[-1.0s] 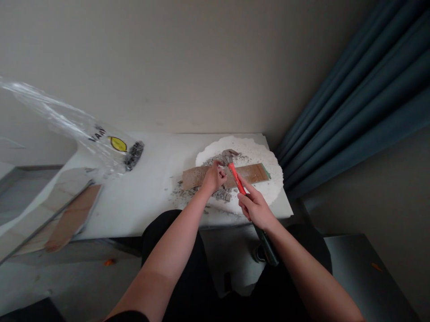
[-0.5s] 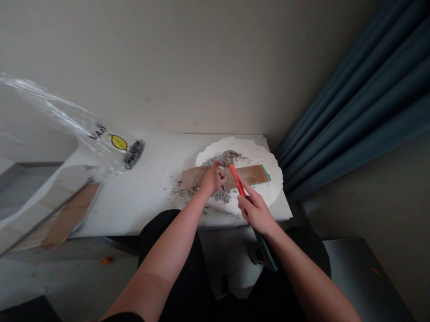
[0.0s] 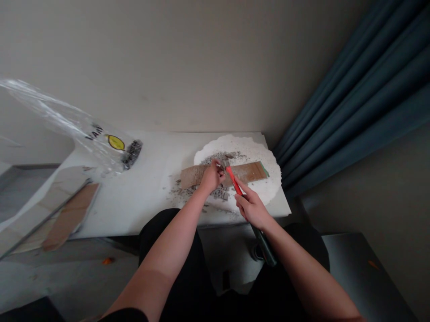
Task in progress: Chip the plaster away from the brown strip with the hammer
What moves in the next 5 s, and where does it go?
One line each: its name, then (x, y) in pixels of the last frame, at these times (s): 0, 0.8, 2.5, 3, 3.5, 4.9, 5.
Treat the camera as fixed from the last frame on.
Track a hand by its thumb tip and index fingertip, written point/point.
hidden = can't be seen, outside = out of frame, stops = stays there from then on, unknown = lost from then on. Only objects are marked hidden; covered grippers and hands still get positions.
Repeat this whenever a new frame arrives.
claw hammer with red and dark green handle: (244, 199) (246, 198) hidden (267, 190) stops
small metal nail: (220, 165) (220, 165) (216, 164) (190, 177) hidden hidden hidden
left hand: (224, 176)/(222, 165) (224, 175)/(223, 164) (215, 166)/(216, 158) (193, 182)/(193, 180) (198, 207)/(200, 207) (226, 167)/(226, 166) (225, 167)/(225, 166)

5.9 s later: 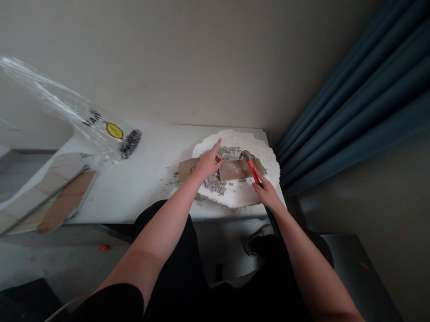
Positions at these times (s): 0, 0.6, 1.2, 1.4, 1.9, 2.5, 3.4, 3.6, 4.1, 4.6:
claw hammer with red and dark green handle: (260, 188) (260, 187) (260, 187) (260, 188) (261, 188) (261, 188) (260, 188) (260, 188) (256, 195) (246, 192)
left hand: (222, 161)/(223, 147) (223, 159)/(226, 153) (225, 159)/(224, 158) (225, 160)/(224, 159) (225, 166)/(225, 164) (224, 165)/(224, 164) (224, 166)/(224, 164) (224, 166)/(223, 165) (224, 168)/(222, 160) (224, 168)/(222, 160)
right hand: (253, 184)/(253, 167) (253, 184)/(252, 167) (253, 184)/(252, 168) (253, 184)/(252, 168) (253, 184)/(252, 167) (253, 184)/(252, 168) (253, 185)/(252, 168) (253, 184)/(252, 167) (249, 188)/(248, 168) (235, 186)/(235, 167)

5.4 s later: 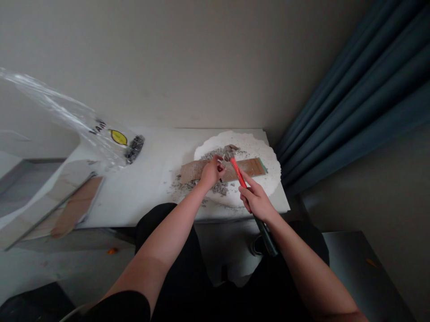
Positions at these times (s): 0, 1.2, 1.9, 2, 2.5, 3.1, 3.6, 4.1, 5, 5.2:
claw hammer with red and dark green handle: (248, 194) (245, 195) (258, 190) (262, 188) (254, 194) (247, 194) (268, 187) stops
small metal nail: (221, 162) (218, 163) (190, 163) (196, 176) hidden hidden hidden hidden hidden hidden
left hand: (224, 171)/(224, 161) (216, 167)/(219, 156) (192, 167)/(192, 164) (197, 181)/(195, 182) unknown
right hand: (237, 188)/(237, 170) (236, 190)/(236, 173) (248, 184)/(251, 168) (254, 181)/(258, 166) (244, 187)/(245, 169) (238, 188)/(238, 171) (259, 179)/(262, 165) stops

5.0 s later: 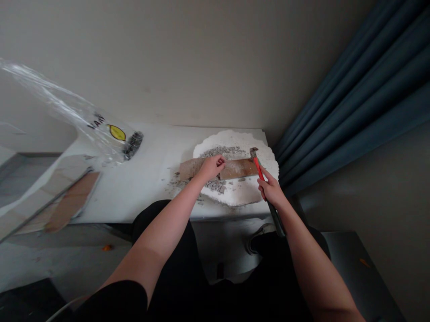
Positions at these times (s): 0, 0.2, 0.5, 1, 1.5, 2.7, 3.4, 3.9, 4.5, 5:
claw hammer with red and dark green handle: (265, 187) (265, 187) (265, 189) (248, 189) (246, 189) (249, 190) (244, 193) (255, 188) stops
small metal nail: (224, 161) (224, 161) (225, 161) (222, 159) (222, 159) (223, 161) (214, 158) (200, 188) hidden hidden
left hand: (224, 164)/(225, 164) (224, 165)/(225, 164) (225, 167)/(226, 158) (225, 167)/(223, 157) (225, 167)/(223, 157) (224, 169)/(225, 159) (212, 165)/(214, 153) (200, 192)/(200, 195) (200, 201)/(200, 205) (186, 200)/(187, 200)
right hand: (257, 180)/(259, 166) (257, 180)/(259, 166) (256, 180)/(259, 163) (241, 181)/(240, 164) (237, 184)/(237, 166) (239, 185)/(239, 167) (236, 188)/(236, 173) (248, 181)/(250, 165) stops

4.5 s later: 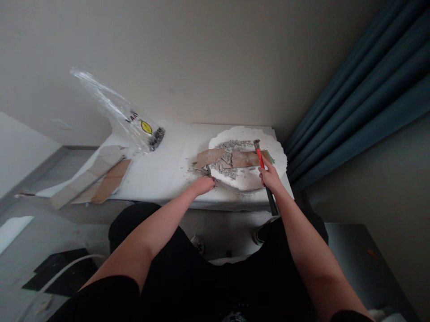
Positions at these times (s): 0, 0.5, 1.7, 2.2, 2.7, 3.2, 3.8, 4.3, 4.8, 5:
claw hammer with red and dark green handle: (265, 174) (265, 175) hidden hidden (266, 173) (256, 171) (255, 176) stops
small metal nail: hidden hidden (239, 151) (237, 152) (238, 151) (236, 150) (236, 152) (235, 150) (232, 148) (228, 147)
left hand: (214, 187)/(213, 190) (201, 185)/(202, 184) (240, 154)/(240, 154) (238, 154)/(238, 155) (238, 155)/(239, 154) (238, 157)/(237, 148) (238, 158)/(237, 149) (238, 158)/(237, 148) (230, 153)/(232, 142) (227, 152)/(228, 142)

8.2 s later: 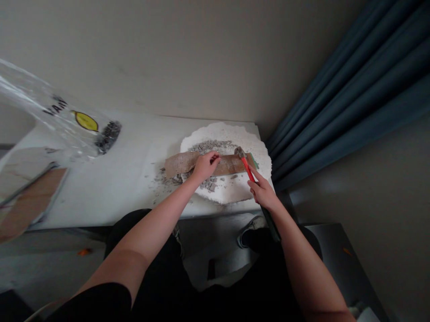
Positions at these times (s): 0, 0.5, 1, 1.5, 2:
claw hammer with red and dark green handle: (256, 188) (256, 187) (243, 185) stops
right hand: (248, 182)/(249, 166) (249, 180)/(250, 164) (236, 179)/(235, 160) stops

